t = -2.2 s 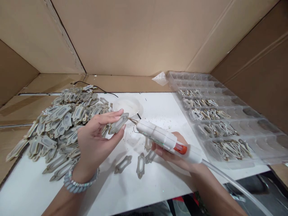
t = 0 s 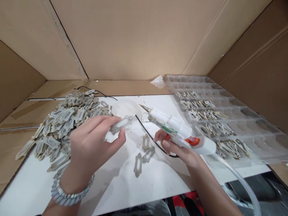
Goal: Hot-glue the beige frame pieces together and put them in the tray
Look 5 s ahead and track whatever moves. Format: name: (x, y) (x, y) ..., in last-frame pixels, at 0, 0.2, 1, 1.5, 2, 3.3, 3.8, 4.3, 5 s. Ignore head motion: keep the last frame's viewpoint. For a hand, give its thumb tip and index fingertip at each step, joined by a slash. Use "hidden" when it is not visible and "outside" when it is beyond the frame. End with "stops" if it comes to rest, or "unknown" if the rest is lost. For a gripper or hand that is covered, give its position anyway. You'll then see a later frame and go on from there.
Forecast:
white hot glue gun: (176, 130) (170, 142) (159, 147) (158, 146) (157, 145) (168, 127) (165, 126) (162, 132) (165, 145)
beige frame piece: (121, 125) (119, 125) (117, 125) (116, 125) (116, 125) (139, 139) (145, 142) (145, 151) (106, 123)
left hand: (119, 127)/(122, 122) (117, 128)/(121, 123) (114, 128)/(117, 123) (114, 127)/(118, 123) (115, 127)/(116, 123) (138, 140)/(139, 136) (146, 145)/(144, 139) (144, 141)/(152, 153) (112, 128)/(104, 117)
right hand: (158, 141)/(157, 144) (153, 150)/(158, 153) (150, 150)/(163, 156) (149, 149)/(163, 156) (149, 151)/(162, 154) (151, 144)/(148, 133) (149, 148)/(148, 137) (151, 159)/(146, 144) (150, 158)/(152, 155)

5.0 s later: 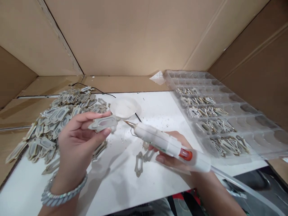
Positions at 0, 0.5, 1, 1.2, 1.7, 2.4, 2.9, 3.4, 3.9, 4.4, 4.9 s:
white hot glue gun: (167, 145) (162, 147) (162, 146) (162, 146) (162, 146) (163, 146) (165, 142) (166, 129) (166, 131) (169, 129) (168, 130)
beige frame piece: (104, 124) (109, 128) (113, 129) (113, 129) (113, 129) (113, 129) (111, 130) (86, 139) (83, 148) hidden hidden
beige frame piece: (139, 164) (139, 164) (139, 164) (139, 164) (139, 164) (139, 164) (139, 164) (139, 164) (139, 164) (138, 161) (131, 152)
left hand: (111, 129)/(102, 117) (117, 132)/(109, 122) (117, 134)/(112, 127) (117, 135)/(112, 127) (117, 134)/(112, 128) (118, 134)/(112, 127) (117, 135)/(109, 129) (96, 141)/(88, 134) (93, 146)/(83, 137) (135, 166)/(136, 152) (125, 151)/(126, 149)
right hand: (152, 159)/(154, 155) (150, 160)/(156, 160) (150, 157)/(156, 158) (151, 157)/(158, 158) (150, 157)/(160, 158) (149, 158)/(162, 157) (151, 156)/(161, 157) (153, 142)/(163, 147) (152, 145)/(165, 149) (153, 144)/(164, 146) (154, 144)/(161, 146)

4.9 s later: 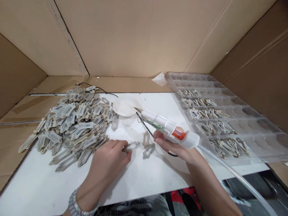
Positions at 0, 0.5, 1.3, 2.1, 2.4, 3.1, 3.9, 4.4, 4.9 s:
white hot glue gun: (166, 128) (159, 140) (155, 141) (155, 141) (156, 139) (162, 125) (165, 126) (161, 131) (170, 129)
beige frame piece: (131, 147) (114, 121) (115, 123) (114, 123) (114, 123) (120, 129) (146, 139) (145, 145) (109, 118)
left hand: (125, 147)/(126, 145) (114, 123)/(115, 120) (113, 125)/(118, 122) (114, 126)/(118, 122) (113, 126)/(118, 122) (121, 132)/(123, 128) (139, 130)/(149, 140) (143, 140)/(151, 145) (111, 123)/(110, 112)
right hand: (152, 139)/(159, 142) (149, 150)/(157, 152) (148, 151)/(152, 153) (146, 152)/(159, 152) (146, 151)/(160, 151) (150, 139)/(157, 140) (149, 146)/(149, 136) (149, 148)/(148, 143) (154, 144)/(151, 137)

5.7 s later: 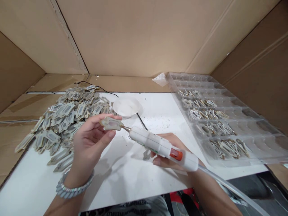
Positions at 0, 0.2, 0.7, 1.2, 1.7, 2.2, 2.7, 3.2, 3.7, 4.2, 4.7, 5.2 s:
white hot glue gun: (160, 146) (160, 146) (160, 146) (160, 145) (160, 145) (164, 141) (163, 132) (166, 133) (168, 124) (180, 113) (178, 125) (162, 142)
beige frame piece: (112, 124) (112, 124) (112, 125) (111, 125) (111, 126) (110, 128) (80, 136) (81, 140) hidden hidden hidden hidden
beige frame piece: (147, 154) (147, 154) (147, 154) (147, 154) (147, 154) (147, 154) (147, 154) (147, 154) (147, 154) (153, 150) (125, 122) (116, 120)
left hand: (117, 129)/(112, 116) (118, 130)/(113, 117) (118, 130)/(112, 118) (118, 130)/(112, 119) (118, 131)/(113, 119) (115, 132)/(111, 120) (89, 140)/(71, 132) (83, 141)/(68, 135) (140, 158)/(141, 148) (139, 152)/(146, 151) (122, 124)/(112, 127) (118, 125)/(97, 143)
right hand: (149, 166)/(161, 162) (149, 165)/(163, 162) (148, 165)/(161, 162) (149, 163)/(163, 160) (149, 163)/(165, 159) (156, 165)/(164, 159) (155, 154)/(166, 154) (157, 152)/(167, 153) (157, 145)/(154, 134) (169, 121)/(161, 121) (161, 139)/(160, 139) (147, 149)/(159, 151)

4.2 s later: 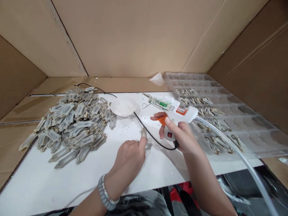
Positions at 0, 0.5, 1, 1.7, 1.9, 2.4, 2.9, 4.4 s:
white hot glue gun: (172, 110) (169, 121) (155, 137) (153, 136) (153, 136) (154, 136) (154, 135) (160, 127)
beige frame piece: (148, 146) (117, 117) (104, 112) (105, 114) (105, 114) (105, 114) (104, 114) (134, 137)
left hand: (136, 149)/(142, 148) (117, 121)/(107, 124) (113, 123)/(93, 138) (112, 124)/(99, 138) (113, 124)/(100, 137) (113, 125)/(100, 137) (113, 126)/(100, 138) (139, 133)/(144, 152)
right hand: (161, 118)/(155, 118) (153, 134)/(153, 135) (141, 144)/(153, 146) (141, 143)/(152, 147) (141, 142)/(153, 146) (142, 142)/(153, 145) (142, 142)/(153, 143) (142, 146)/(144, 140)

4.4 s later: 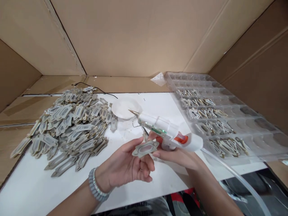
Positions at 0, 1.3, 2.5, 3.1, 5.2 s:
white hot glue gun: (167, 132) (165, 138) (165, 140) (165, 140) (169, 128)
beige frame piece: (145, 149) (109, 126) (112, 129) (113, 128) (52, 161)
left hand: (144, 138)/(150, 159) (118, 130)/(112, 119) (117, 132)/(114, 123) (118, 132)/(114, 124) (71, 148)/(59, 138)
right hand: (149, 153)/(149, 145) (151, 159)/(150, 152) (150, 159)/(156, 154) (150, 160)/(158, 155) (153, 139)/(161, 142)

